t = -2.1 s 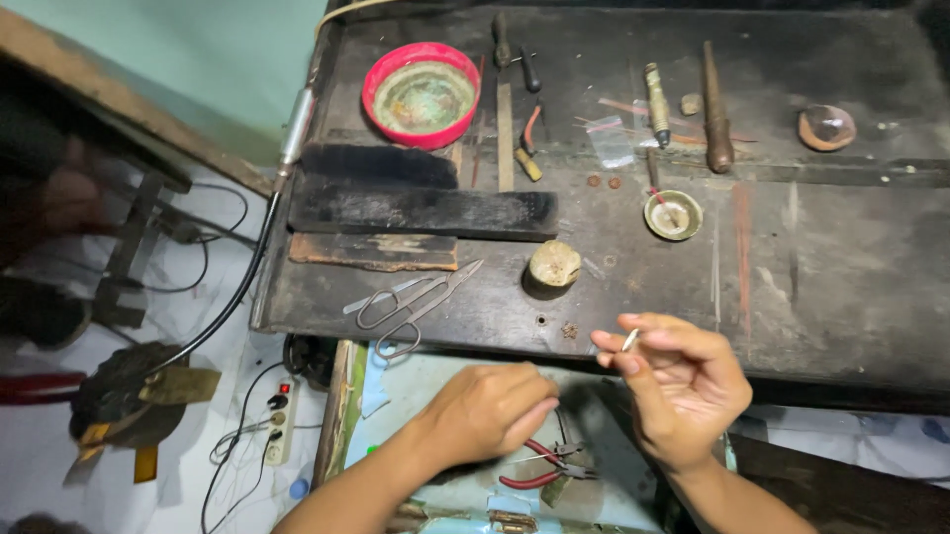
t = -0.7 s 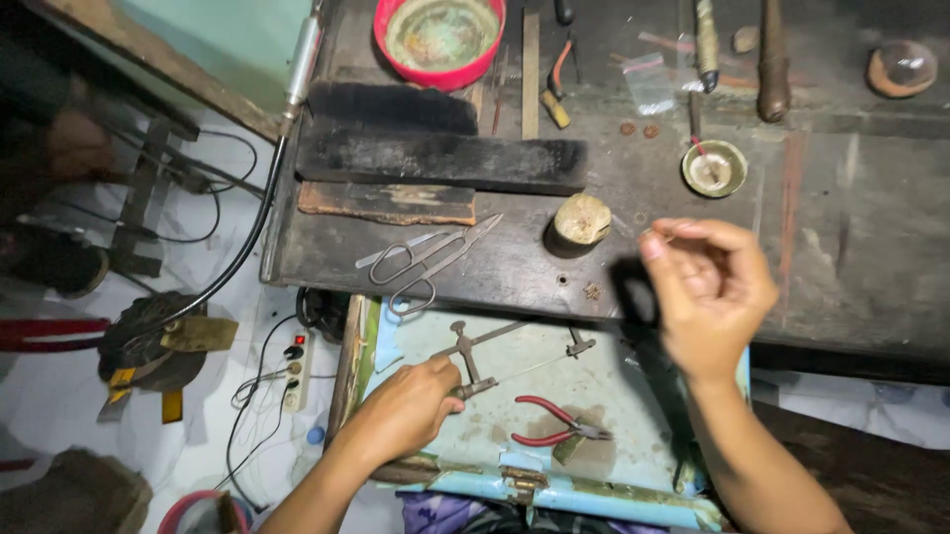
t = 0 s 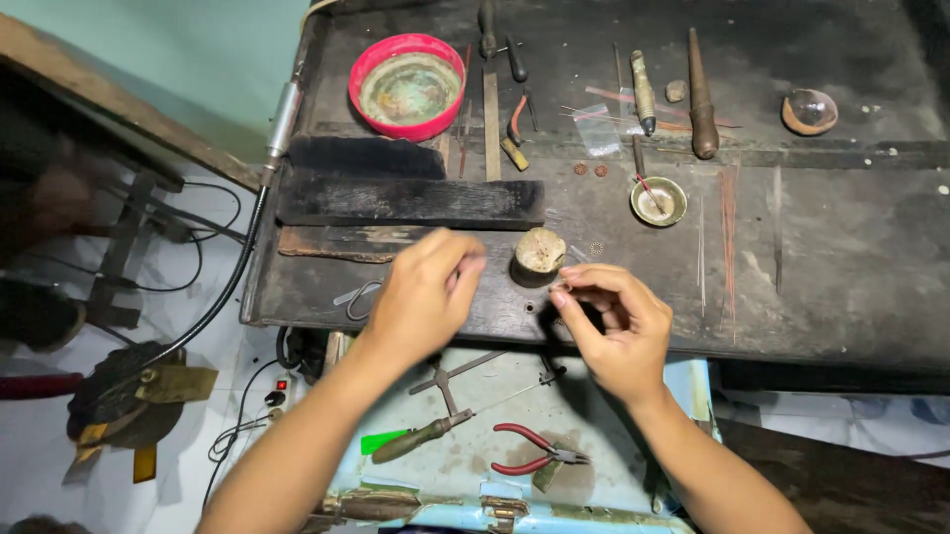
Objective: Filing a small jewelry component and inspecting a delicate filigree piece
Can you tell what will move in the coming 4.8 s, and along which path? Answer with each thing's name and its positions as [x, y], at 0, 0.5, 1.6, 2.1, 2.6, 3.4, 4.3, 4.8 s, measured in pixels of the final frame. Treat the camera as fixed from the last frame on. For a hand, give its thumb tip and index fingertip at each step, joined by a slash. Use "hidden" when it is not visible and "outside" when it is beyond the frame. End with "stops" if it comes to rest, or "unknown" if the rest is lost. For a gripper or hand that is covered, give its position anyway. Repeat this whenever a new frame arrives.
small silver ring: [563, 285] [564, 271] [630, 266] [517, 321] [492, 352] [506, 353] [503, 333] [502, 339]
left hand: [481, 261]/[486, 256] [488, 124]/[478, 104] [516, 361]/[525, 345] [510, 328]/[516, 328] [476, 355]/[494, 360] [489, 353]/[499, 349] [495, 349]/[502, 343] [495, 343]/[497, 337]
right hand: [558, 293]/[571, 284] [560, 275]/[575, 272] [624, 268]/[646, 266] [533, 331]/[537, 319] [809, 226]/[829, 221] [885, 234]/[878, 214] [772, 250]/[787, 246] [784, 264]/[800, 269]

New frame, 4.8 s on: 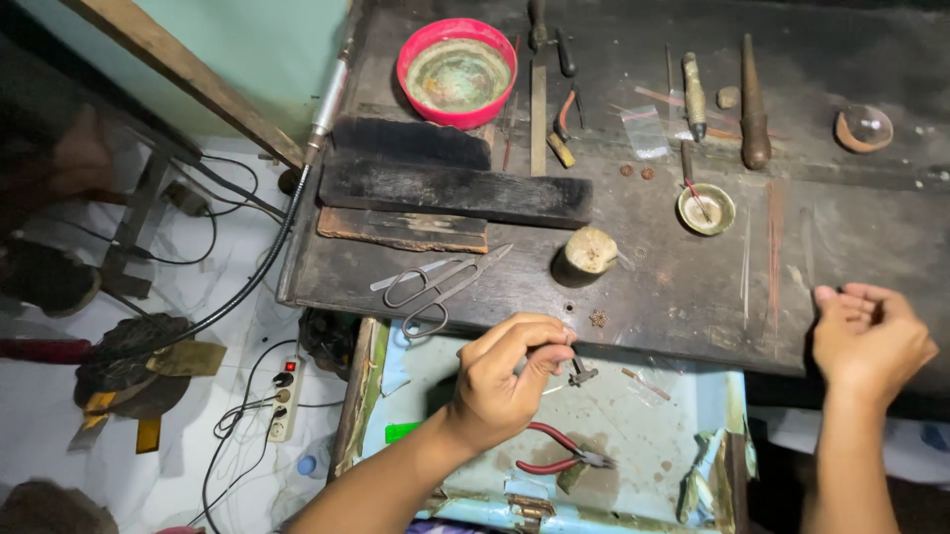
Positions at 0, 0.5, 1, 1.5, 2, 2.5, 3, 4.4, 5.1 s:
small silver ring: [570, 343] [564, 335] [562, 331] [569, 332] [579, 356] [600, 345] [643, 306] [636, 267] [616, 262]
flat metal hand file: [809, 264] [831, 267] [839, 282] [663, 373] [545, 371] [565, 346] [519, 307] [576, 304] [592, 290]
left hand: [563, 346]/[564, 341] [556, 347]/[560, 341] [552, 343]/[558, 340] [567, 351]/[553, 328] [566, 366]/[558, 339] [572, 361]/[590, 348] [542, 331]/[558, 318] [557, 342]/[567, 304] [569, 332]/[579, 310]
right hand: [827, 289]/[844, 295] [843, 296]/[858, 283] [876, 316]/[882, 306] [674, 382]/[680, 382] [590, 382]/[581, 357] [610, 354]/[605, 348] [657, 312]/[646, 304] [638, 279]/[643, 269] [621, 264]/[629, 264]

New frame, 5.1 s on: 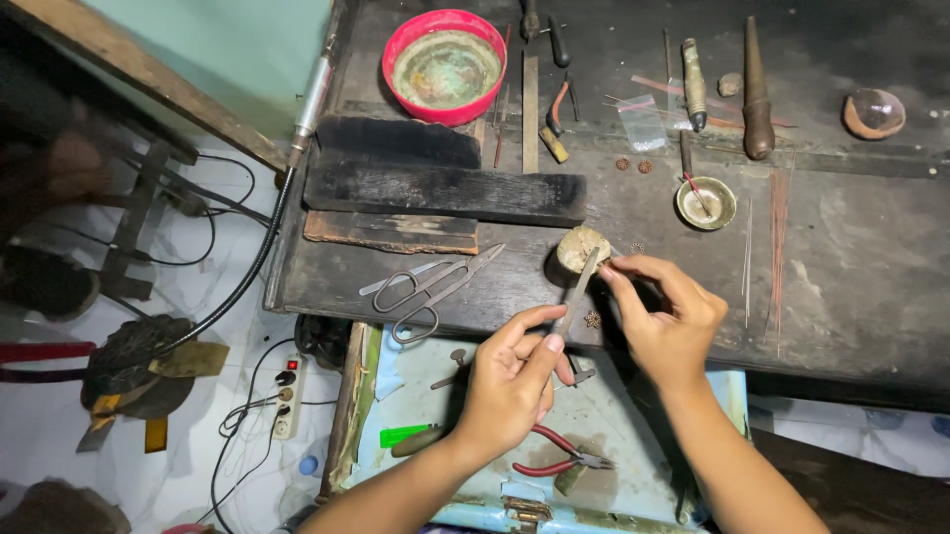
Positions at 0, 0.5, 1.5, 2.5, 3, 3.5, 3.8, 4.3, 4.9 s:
small silver ring: [604, 263] [605, 263] [606, 261] [606, 261] [605, 260] [605, 260] [606, 258] [625, 312] [657, 374]
flat metal hand file: [574, 298] [575, 296] [588, 279] [599, 248] [598, 250] [600, 242] [590, 270] [594, 251] [615, 308]
left hand: [557, 337]/[568, 313] [553, 338]/[568, 311] [568, 318]/[582, 291] [591, 271]/[605, 249] [590, 275]/[604, 257] [593, 268]/[604, 240] [582, 302]/[596, 275] [615, 323]/[614, 305] [625, 386]/[622, 374]
right hand: [609, 265]/[617, 265] [611, 271]/[631, 265] [614, 262]/[617, 265] [612, 262]/[617, 264] [612, 261]/[615, 264] [613, 262]/[616, 262] [612, 262]/[617, 262] [628, 313]/[656, 310] [648, 384]/[675, 382]

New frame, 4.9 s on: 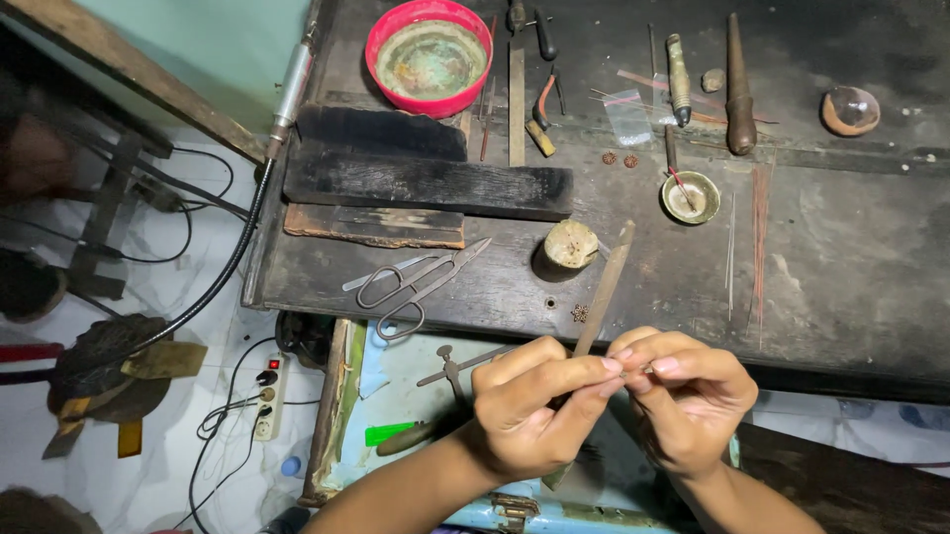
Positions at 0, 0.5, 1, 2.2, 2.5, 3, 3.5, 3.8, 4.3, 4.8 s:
small silver ring: [643, 368] [625, 362] [619, 360] [592, 258] stops
flat metal hand file: [601, 301] [601, 299] [593, 290] [564, 297] [563, 292] [572, 276] [579, 258] [574, 275] [580, 255] [588, 233]
left hand: [611, 380]/[609, 368] [614, 381]/[610, 365] [615, 374]/[606, 355] [544, 332]/[557, 303] [539, 325]/[555, 299] [554, 318]/[567, 288] [561, 286]/[580, 266] [562, 308]/[575, 279] [569, 280]/[586, 259] [578, 260]/[592, 233]
right hand: [634, 378]/[660, 376] [641, 383]/[640, 355] [634, 377]/[631, 348] [598, 263]/[605, 269] stops

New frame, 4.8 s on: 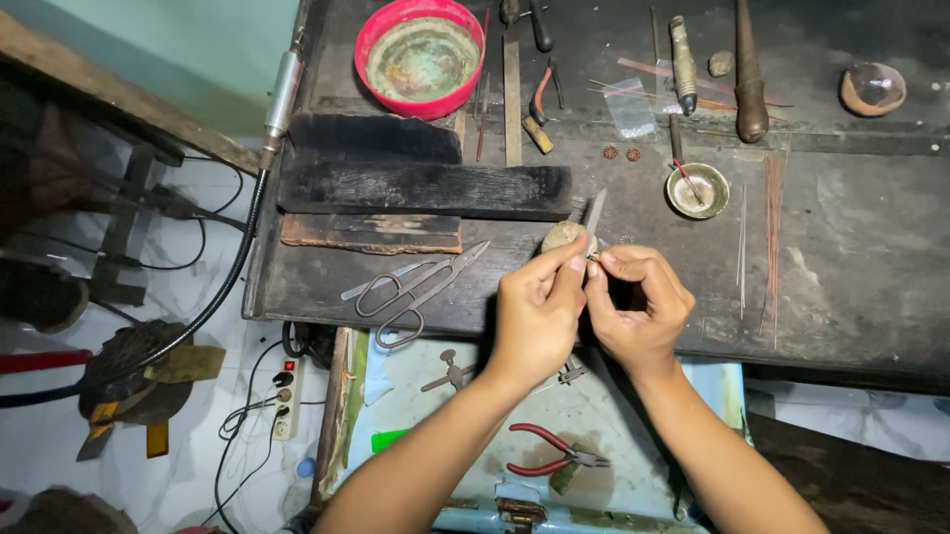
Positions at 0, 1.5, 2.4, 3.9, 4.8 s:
small silver ring: [594, 257] [629, 357] [619, 350] [606, 348] [605, 340]
flat metal hand file: [589, 231] [606, 292] [608, 281] [604, 268] [610, 269]
left hand: [580, 260]/[593, 231] [622, 377]/[614, 359] [617, 376]/[615, 356] [585, 336]/[601, 348] [591, 332]/[603, 348]
right hand: [596, 260]/[606, 270] [637, 367]/[645, 354] [635, 367]/[642, 362] [613, 361]/[626, 349] [604, 359]/[623, 348]

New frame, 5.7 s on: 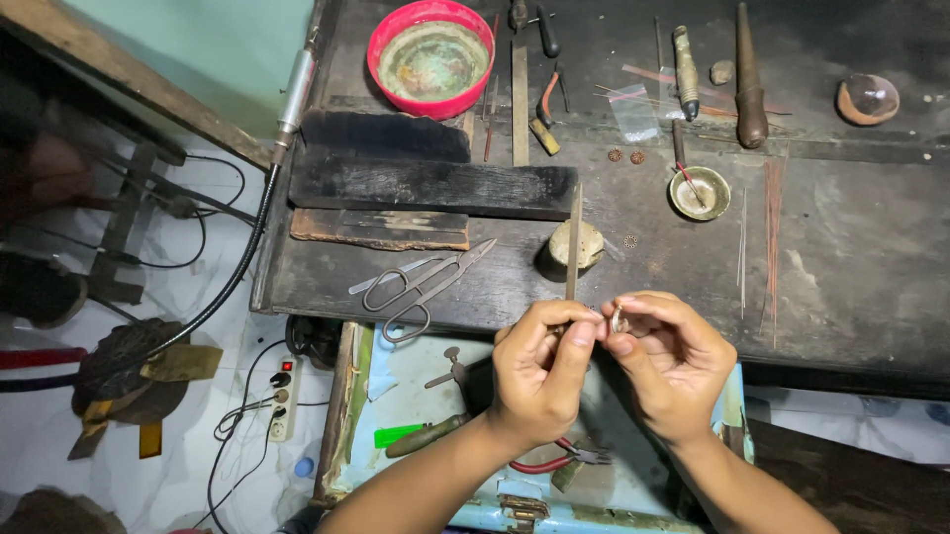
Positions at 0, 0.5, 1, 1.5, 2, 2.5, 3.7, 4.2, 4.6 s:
small silver ring: [617, 320] [600, 258] [599, 255] [599, 255] [598, 255] [597, 255] [598, 257] [599, 255] [607, 307]
flat metal hand file: [573, 252] [565, 267] [575, 286] [577, 281] [588, 250] [591, 241] [588, 250] [591, 238] [567, 254]
left hand: [583, 327]/[595, 321] [551, 309]/[564, 280] [558, 321]/[570, 300] [553, 319]/[571, 297] [576, 280]/[594, 258] [579, 273]/[595, 246] [570, 287]/[586, 263] [575, 267]/[592, 243] [590, 317]/[597, 305]
right hand: [615, 335]/[626, 307] [605, 264]/[610, 260] [605, 262]/[614, 258] [604, 258]/[617, 267] [601, 257]/[613, 267] [602, 256]/[614, 267] [603, 260]/[615, 268] [603, 258]/[614, 266] [598, 314]/[612, 301]

